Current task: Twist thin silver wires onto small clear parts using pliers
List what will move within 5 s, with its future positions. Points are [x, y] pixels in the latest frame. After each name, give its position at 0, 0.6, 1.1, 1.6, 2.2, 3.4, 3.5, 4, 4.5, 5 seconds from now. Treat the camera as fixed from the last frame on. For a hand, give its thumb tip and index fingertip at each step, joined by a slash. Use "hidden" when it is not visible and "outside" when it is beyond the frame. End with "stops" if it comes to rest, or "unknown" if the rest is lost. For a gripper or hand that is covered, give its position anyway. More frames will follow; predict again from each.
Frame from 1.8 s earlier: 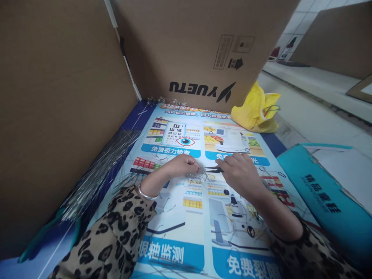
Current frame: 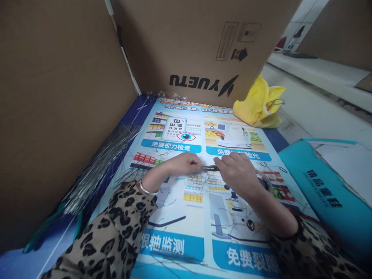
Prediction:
right hand: [221, 164]/[218, 163] [222, 164]/[218, 161] [222, 165]/[218, 163] [222, 166]/[219, 167] [219, 169]/[214, 167] [220, 167]/[217, 167] [221, 168]/[216, 168] [218, 169]/[214, 168] [217, 169]/[210, 167] [221, 169]/[214, 166]

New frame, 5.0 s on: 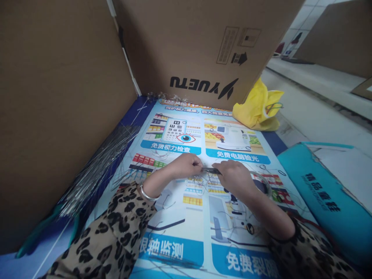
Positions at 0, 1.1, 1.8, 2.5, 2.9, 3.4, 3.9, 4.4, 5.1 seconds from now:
needle-nose pliers with yellow handles: [214, 170] [223, 166] [220, 167] [221, 169] [222, 169] [221, 168] [220, 168] stops
left hand: [200, 169]/[199, 175] [197, 164]/[198, 169] [196, 165]/[199, 170] [198, 164]/[200, 168] [199, 165]/[200, 169] [203, 164]/[200, 173] [206, 169]/[200, 165] [206, 166]/[206, 161] [203, 165]/[203, 169]
right hand: [221, 172]/[214, 169] [226, 167]/[218, 164] [226, 169]/[221, 168] [233, 170]/[228, 172] [225, 171]/[223, 173] [224, 170]/[221, 170] [224, 170]/[219, 168] [224, 170]/[217, 168] [224, 171]/[220, 171]

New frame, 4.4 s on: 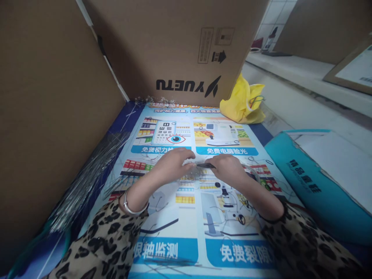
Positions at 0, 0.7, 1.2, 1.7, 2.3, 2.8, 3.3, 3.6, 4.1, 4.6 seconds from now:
small clear part with thin silver wire: [195, 168] [194, 169] [194, 171] [196, 174] [198, 176] [197, 170] stops
left hand: [194, 164]/[195, 159] [192, 164]/[193, 167] [192, 165]/[193, 168] [193, 169]/[194, 172] [194, 175]/[194, 178] [193, 167]/[196, 172] [194, 162]/[196, 167] stops
right hand: [213, 166]/[208, 165] [214, 167]/[211, 168] [217, 170]/[214, 172] [220, 175]/[218, 176] [222, 174]/[221, 177] [210, 165]/[214, 160] [201, 169]/[199, 168] [201, 173]/[199, 169] [204, 174]/[201, 173] [201, 173]/[202, 173]

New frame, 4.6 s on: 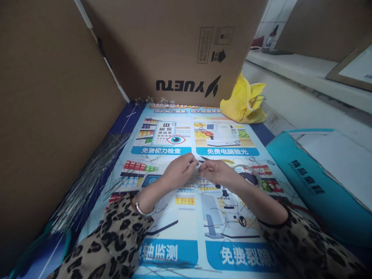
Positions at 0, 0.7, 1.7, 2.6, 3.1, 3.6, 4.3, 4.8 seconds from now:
right hand: [201, 174]/[201, 173] [201, 169]/[201, 170] [202, 169]/[202, 171] [203, 168]/[203, 172] [203, 168]/[204, 171] [204, 168]/[202, 169] [199, 167]/[199, 170] [200, 168]/[195, 170]

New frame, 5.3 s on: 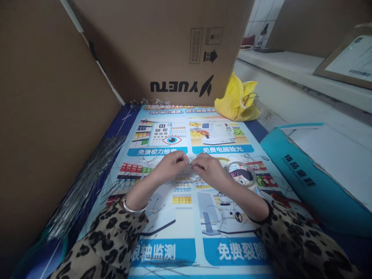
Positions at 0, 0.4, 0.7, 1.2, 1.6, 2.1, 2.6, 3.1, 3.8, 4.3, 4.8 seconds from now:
needle-nose pliers with yellow handles: hidden hidden hidden hidden [195, 158] [208, 161] [205, 159] [207, 164] [203, 158] [205, 158] [199, 163]
left hand: [187, 162]/[187, 165] [187, 163]/[189, 167] [187, 163]/[190, 165] [188, 163]/[190, 166] [187, 163]/[189, 166] [184, 159]/[186, 162] [181, 157]/[183, 161] [182, 156]/[183, 160] [181, 156]/[182, 159] [182, 157]/[184, 160] [184, 158]/[186, 161]
right hand: [196, 166]/[191, 170] [196, 166]/[193, 171] [197, 166]/[194, 171] [197, 166]/[195, 171] [195, 168]/[197, 167] [210, 164]/[211, 155] [214, 163]/[210, 162] [209, 161]/[210, 155] [213, 169]/[210, 164] [209, 166]/[202, 155] [209, 163]/[199, 158]

